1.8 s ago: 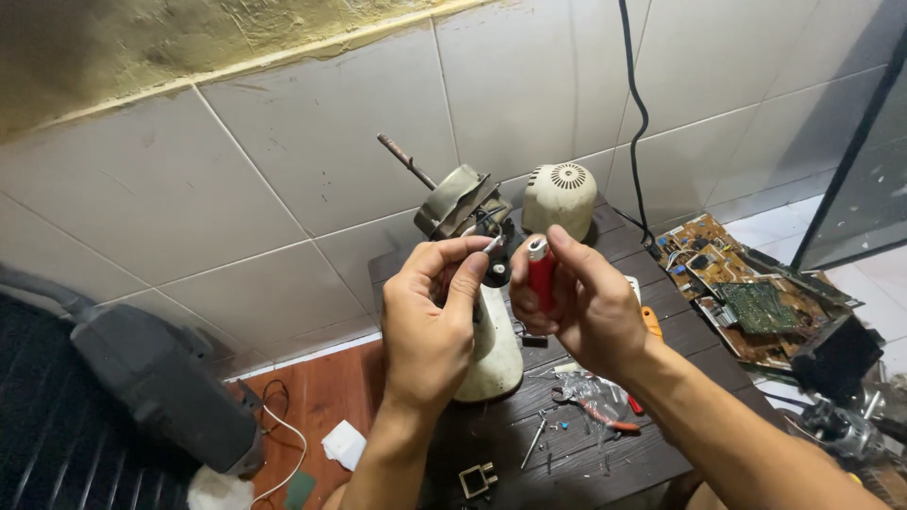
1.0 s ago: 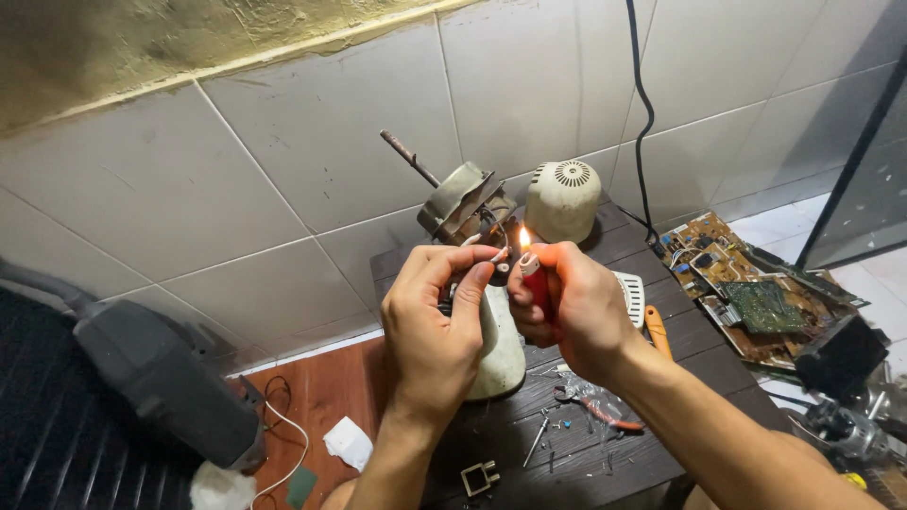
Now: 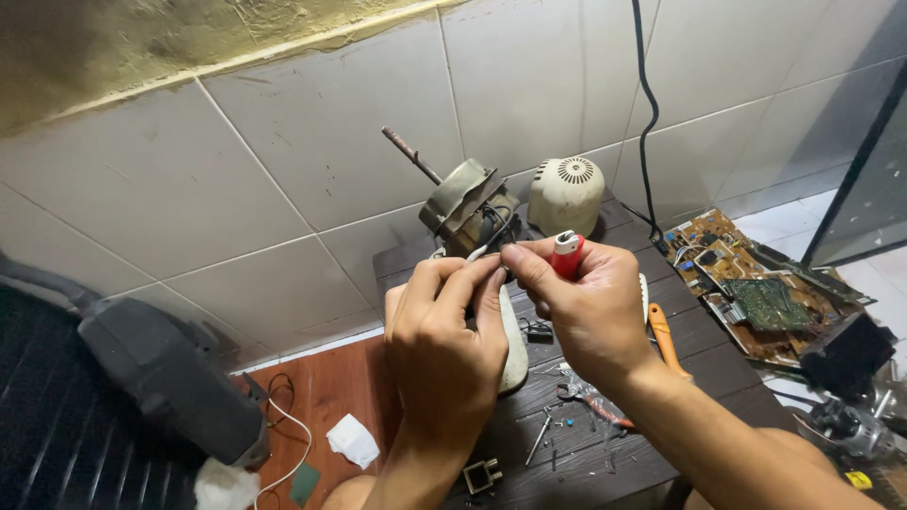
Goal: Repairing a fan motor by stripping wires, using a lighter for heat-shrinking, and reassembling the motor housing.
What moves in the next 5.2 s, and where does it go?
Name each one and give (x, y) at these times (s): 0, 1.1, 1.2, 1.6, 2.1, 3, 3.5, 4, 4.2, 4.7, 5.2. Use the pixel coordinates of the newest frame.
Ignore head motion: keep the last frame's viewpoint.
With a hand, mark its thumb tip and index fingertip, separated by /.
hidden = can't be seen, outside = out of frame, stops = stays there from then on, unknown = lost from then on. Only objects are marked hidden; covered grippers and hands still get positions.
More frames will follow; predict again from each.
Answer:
red lighter: (564, 261) (563, 253) (562, 254) (559, 270) (546, 277) (538, 280) (577, 287) (552, 273) (561, 276) (553, 277) (557, 285)
right hand: (518, 258)/(511, 267) (522, 255)/(518, 265) (522, 254)/(518, 265) (542, 238)/(524, 258) (557, 240)/(533, 285) (543, 246)/(525, 283) (537, 283)/(527, 252) (533, 266)/(509, 243) (523, 262)/(513, 245) (528, 263)/(508, 243) (553, 241)/(542, 300)

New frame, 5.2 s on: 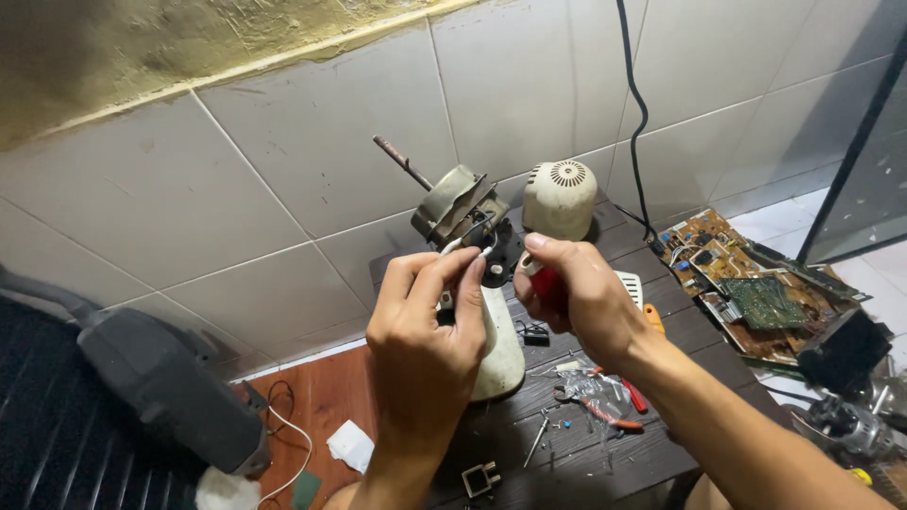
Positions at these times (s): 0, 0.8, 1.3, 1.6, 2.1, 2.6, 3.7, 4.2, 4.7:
red lighter: (544, 282) (522, 288) (578, 240) (549, 266) (565, 263) (549, 258) (540, 305) (557, 280) (567, 262)
red wires with white sleeves and black capacitor: (475, 251) (483, 236) (486, 243) (481, 246) (483, 256) (481, 255) (490, 283) stops
left hand: (478, 272)/(471, 256) (485, 257)/(480, 239) (487, 263)/(482, 244) (487, 268)/(484, 249) (482, 275)/(479, 251) (484, 284)/(484, 259) (483, 306)/(438, 294) (481, 306)/(429, 303) (489, 307)/(435, 310)
right hand: (539, 239)/(531, 298) (521, 251)/(519, 295) (526, 249)/(537, 254) (524, 259)/(508, 241) (524, 267)/(511, 243) (549, 262)/(511, 250) (537, 270)/(529, 313) (561, 229)/(534, 285) (532, 245)/(525, 272)

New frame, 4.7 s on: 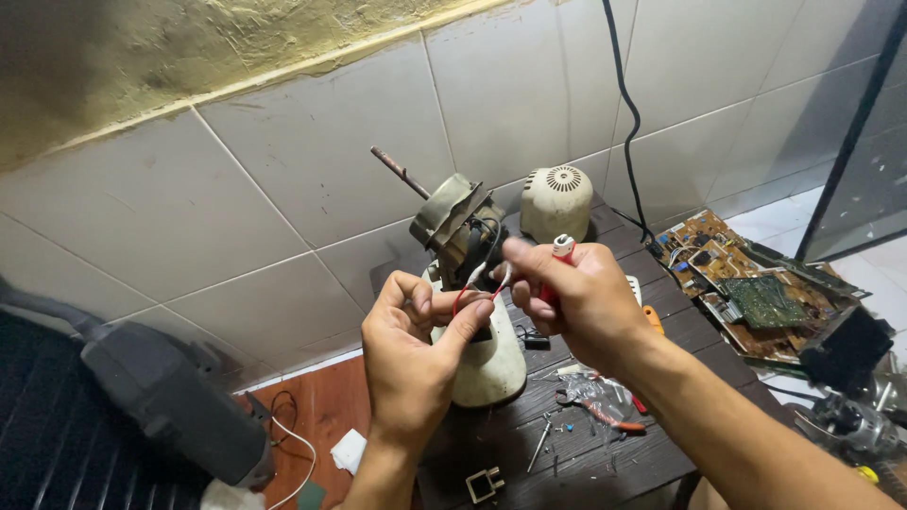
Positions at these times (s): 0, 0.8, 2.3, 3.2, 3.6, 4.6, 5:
red lighter: (557, 266) (551, 279) (557, 266) (559, 261) (556, 259) (538, 284) (534, 294)
right hand: (523, 250)/(517, 276) (557, 225)/(532, 279) (513, 265)/(514, 282) (524, 239)/(492, 250) (522, 239)/(502, 261) (539, 252)/(527, 297) (532, 260)/(522, 309)

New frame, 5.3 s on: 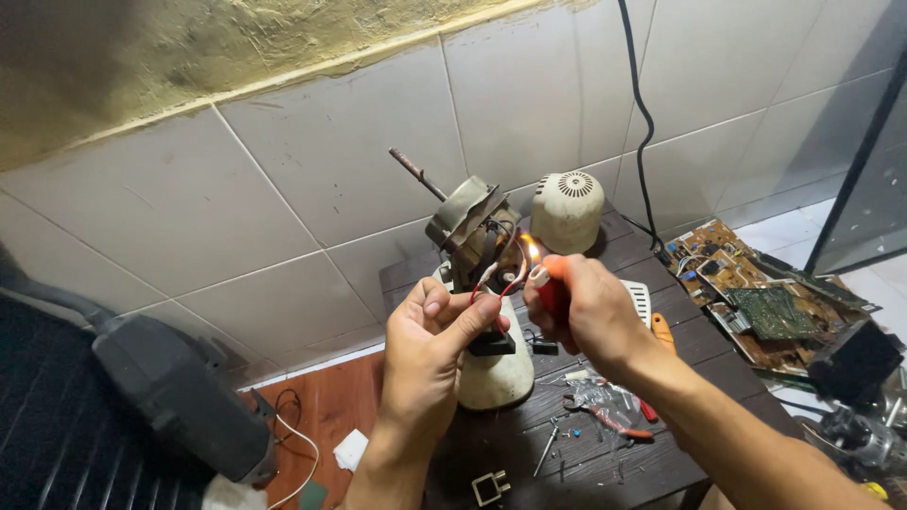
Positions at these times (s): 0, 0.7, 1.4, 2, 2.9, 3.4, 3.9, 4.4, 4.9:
red lighter: (553, 297) (577, 264) (571, 272) (553, 304) (550, 304) (551, 297) (579, 278) (579, 287) (587, 294)
red wires with white sleeves and black capacitor: (495, 289) (497, 292) (496, 291) (509, 288) stops
left hand: (484, 308)/(437, 314) (496, 311)/(447, 314) (477, 305)/(481, 290) (499, 310)/(496, 276) (504, 300)/(451, 323) (505, 301)/(449, 326) (501, 301)/(447, 327) stops
right hand: (553, 259)/(538, 310) (530, 265)/(531, 279) (549, 262)/(538, 275) (554, 259)/(541, 316) (557, 261)/(541, 310) (560, 253)/(542, 307) (530, 279)/(519, 264) (525, 285)/(519, 267) (531, 281)/(526, 262)

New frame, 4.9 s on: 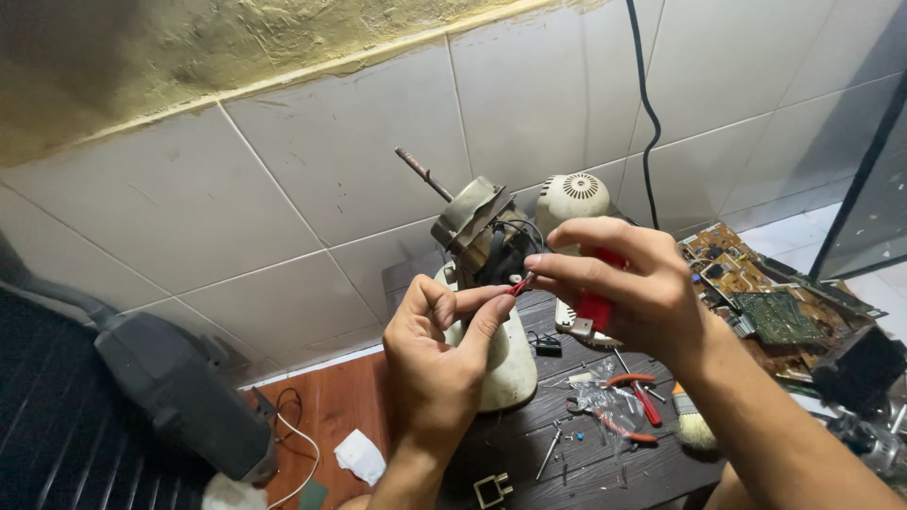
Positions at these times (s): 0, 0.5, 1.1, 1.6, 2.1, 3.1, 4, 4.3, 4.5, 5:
red lighter: (597, 297) (606, 266) (582, 302) (574, 305) (567, 310) (595, 283) (583, 276) (581, 274) (583, 272) (576, 298)
left hand: (505, 305)/(450, 331) (503, 306)/(447, 336) (526, 318)/(491, 357) (527, 318)/(495, 354) (529, 317)/(497, 353) (517, 312)/(481, 352) (506, 307)/(461, 329) (500, 307)/(458, 322) (499, 306)/(458, 318) (510, 301)/(466, 314)
right hand: (539, 283)/(535, 264) (562, 283)/(564, 261) (588, 265)/(571, 312) (577, 273)/(561, 307) (570, 273)/(557, 318) (555, 279)/(538, 275) (535, 284)/(521, 262) (544, 278)/(525, 260) (541, 278)/(535, 237) (574, 258)/(563, 309)

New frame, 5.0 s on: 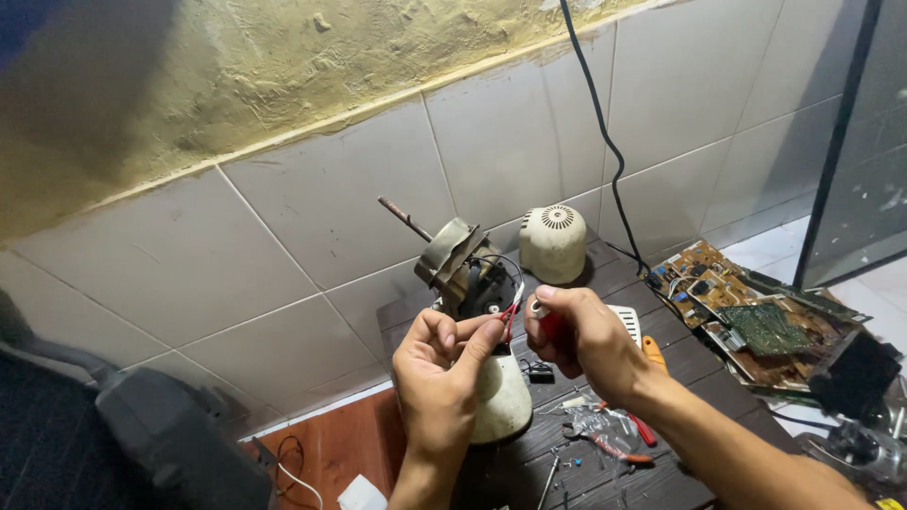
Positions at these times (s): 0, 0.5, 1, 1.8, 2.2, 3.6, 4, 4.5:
red lighter: (554, 327) (545, 329) (558, 318) (571, 305) (566, 320) (505, 474) (511, 462) (511, 462)
red wires with white sleeves and black capacitor: (507, 320) (513, 316) (513, 318) (504, 314) (506, 319) (482, 322) (501, 317) (539, 315)
left hand: (492, 334)/(453, 348) (497, 331)/(455, 348) (499, 333)/(455, 351) (486, 332)/(440, 348) (492, 336)/(456, 351) (488, 326)/(482, 314) (513, 330)/(498, 303) (507, 333)/(516, 296)
right hand: (549, 290)/(543, 338) (550, 293)/(533, 340) (562, 281)/(539, 319) (536, 304)/(516, 273) (527, 311)/(512, 291) (516, 456)/(516, 451) (552, 416)/(550, 408) (555, 367)/(568, 305)

